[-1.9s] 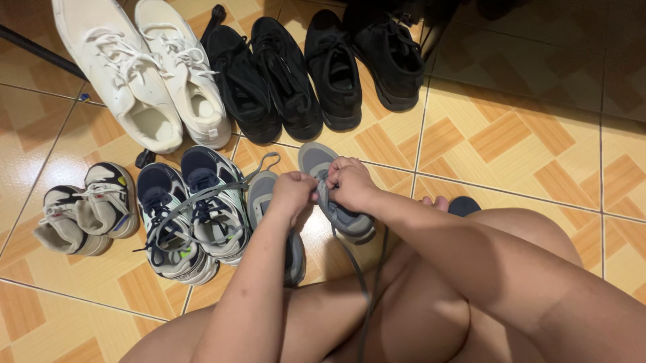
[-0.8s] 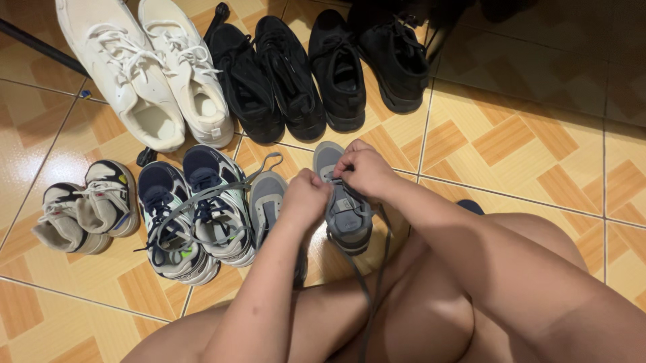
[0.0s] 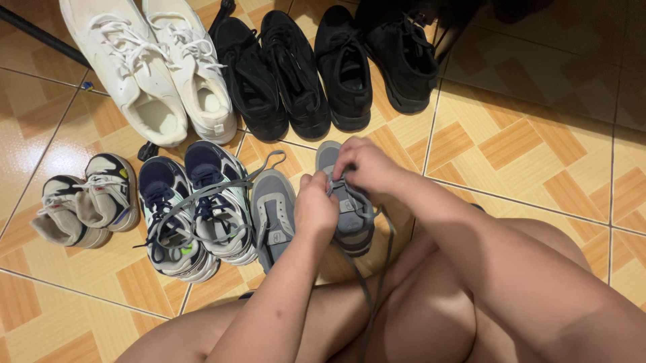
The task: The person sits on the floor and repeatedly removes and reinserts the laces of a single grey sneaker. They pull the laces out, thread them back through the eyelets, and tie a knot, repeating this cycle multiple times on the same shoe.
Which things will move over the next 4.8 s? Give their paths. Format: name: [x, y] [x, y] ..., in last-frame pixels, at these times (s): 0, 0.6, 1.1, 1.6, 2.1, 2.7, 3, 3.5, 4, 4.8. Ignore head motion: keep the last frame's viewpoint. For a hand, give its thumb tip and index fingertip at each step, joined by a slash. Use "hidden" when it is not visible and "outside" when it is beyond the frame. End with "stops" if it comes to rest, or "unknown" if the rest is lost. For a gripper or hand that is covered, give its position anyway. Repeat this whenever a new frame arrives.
grey sneaker: [345, 200] [341, 200] [334, 208] stops
grey shoelace: [338, 188] [340, 196] [340, 194] [338, 204] [334, 211] [320, 221] [312, 228] [330, 200] [317, 216] [318, 204]
left hand: [332, 198]/[326, 184] [334, 214]/[312, 197] [326, 221]/[310, 223] [238, 216]/[229, 245] [349, 229]/[388, 253] [247, 212]/[283, 242] [134, 203]/[182, 237] [106, 173]/[147, 198] [35, 166]/[66, 184] [102, 217]/[118, 237]
right hand: [348, 181]/[334, 175] [357, 210]/[376, 217] [379, 164]/[385, 178] [626, 31]/[601, 82] [481, 196]/[459, 195] [399, 248]/[395, 222] [374, 238]/[373, 219] [376, 259]/[377, 252] [489, 121]/[499, 141] [470, 52]/[462, 59]

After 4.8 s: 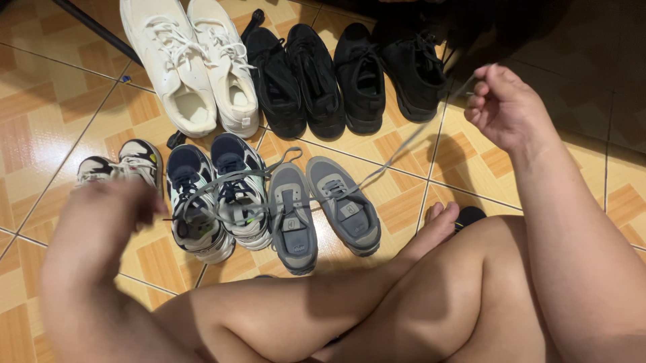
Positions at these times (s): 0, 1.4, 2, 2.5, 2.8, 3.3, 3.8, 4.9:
grey sneaker: [343, 205] [347, 206] [347, 206] [346, 204] [347, 203] [351, 188] stops
grey shoelace: [341, 193] [344, 191] [346, 190] [346, 186] [348, 190] [357, 181] [350, 178] [347, 181]
left hand: [148, 186]/[158, 207] [342, 204]/[338, 187] [344, 205]/[335, 192] [352, 212]/[347, 203] [345, 208]/[345, 205] [389, 264]/[390, 265] [376, 216]/[372, 219] [354, 195]/[349, 194]
right hand: [490, 65]/[482, 72] [352, 191]/[356, 183] [354, 195]/[354, 186] [359, 203]/[349, 178] [361, 201]/[364, 172] [367, 184]/[378, 161] [360, 188]/[366, 174] [366, 189]/[348, 169]

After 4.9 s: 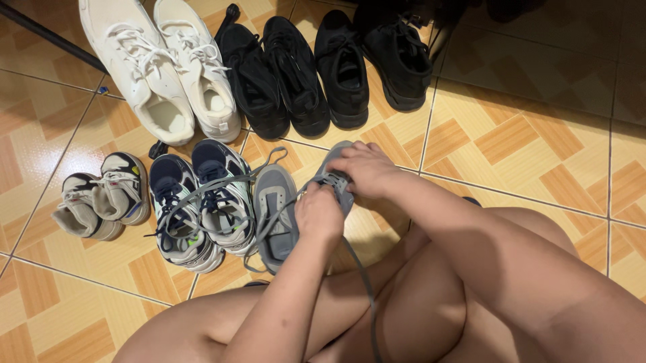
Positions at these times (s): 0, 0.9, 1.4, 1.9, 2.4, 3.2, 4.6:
grey sneaker: [331, 190] [348, 192] stops
grey shoelace: [329, 184] [356, 188] [357, 188] [360, 185] [360, 187] [353, 193] [351, 197]
left hand: [337, 198]/[332, 197] [351, 186]/[345, 192] [353, 189]/[352, 192] [355, 186]/[352, 189] [358, 188]/[355, 187] [338, 192]/[349, 200] [346, 193]/[346, 201]
right hand: [348, 191]/[329, 171] [350, 174]/[341, 174] [362, 186]/[339, 171] [360, 175]/[358, 171] [361, 181]/[361, 175] [361, 195]/[357, 192] [361, 200]/[355, 198]

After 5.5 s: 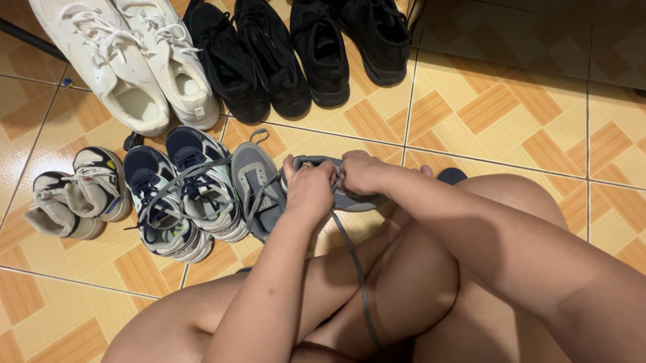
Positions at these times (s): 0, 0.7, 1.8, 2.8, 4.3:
grey shoelace: [336, 186] [333, 191] [331, 193] [331, 203] [332, 193]
right hand: [340, 182]/[347, 179] [337, 188]/[336, 181] [339, 191]/[340, 187] [336, 188]/[329, 180] [348, 194]/[328, 177]

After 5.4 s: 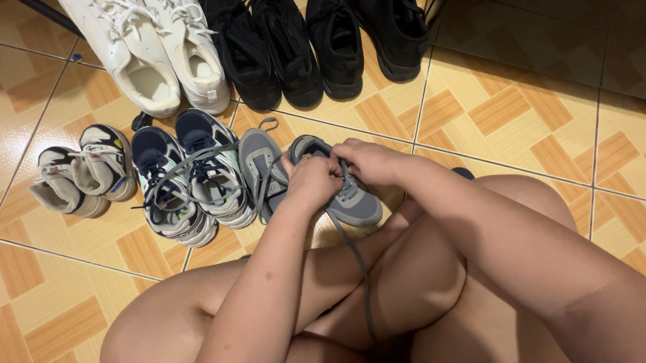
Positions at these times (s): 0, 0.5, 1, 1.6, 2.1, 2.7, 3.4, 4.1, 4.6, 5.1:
grey sneaker: [337, 185] [338, 183] [340, 181] [337, 181] [340, 181] [339, 175] [343, 179] [345, 183] [348, 180] [350, 177]
left hand: [337, 182]/[338, 180] [334, 176]/[337, 181] [338, 181]/[334, 175] [337, 171]/[335, 178] [340, 174]/[338, 171] [331, 177]/[340, 174] [327, 177]/[326, 181] [345, 176]/[344, 194] [338, 176]/[338, 183] [343, 180]/[349, 185]
right hand: [350, 172]/[334, 162] [349, 166]/[335, 159] [352, 163]/[339, 159] [356, 174]/[354, 165] [347, 176]/[346, 164] [342, 172]/[342, 171] [349, 179]/[346, 176] [349, 185]/[353, 178] [357, 187]/[358, 180] [358, 183]/[359, 182]

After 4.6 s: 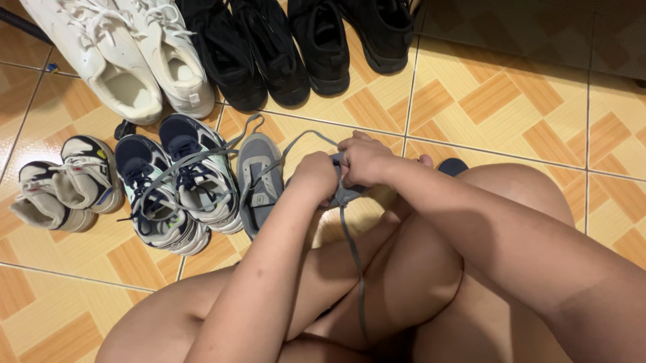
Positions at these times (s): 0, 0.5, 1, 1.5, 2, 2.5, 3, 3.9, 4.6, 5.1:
grey sneaker: [337, 177] [340, 175] [338, 172] [324, 164] [324, 169] [320, 170] [317, 167] [320, 172] [332, 184] [332, 177]
grey shoelace: [339, 183] [341, 182] [341, 179] [328, 164] [331, 162] [325, 155] [318, 152] [324, 152] [323, 148] [330, 160]
left hand: [327, 174]/[328, 181] [333, 178]/[339, 183] [335, 172]/[337, 171] [325, 168]/[333, 170] [330, 180]/[325, 180] [319, 166]/[324, 174] [327, 170]/[329, 174] [305, 147]/[299, 154] [291, 107]/[307, 110] [319, 184]/[305, 172]
right hand: [347, 185]/[348, 177] [347, 180]/[349, 179] [345, 178]/[348, 176] [339, 172]/[341, 167] [343, 175]/[342, 169] [342, 169]/[340, 167] [331, 163]/[331, 160] [331, 134]/[348, 143] [306, 133]/[298, 120] [341, 181]/[355, 183]

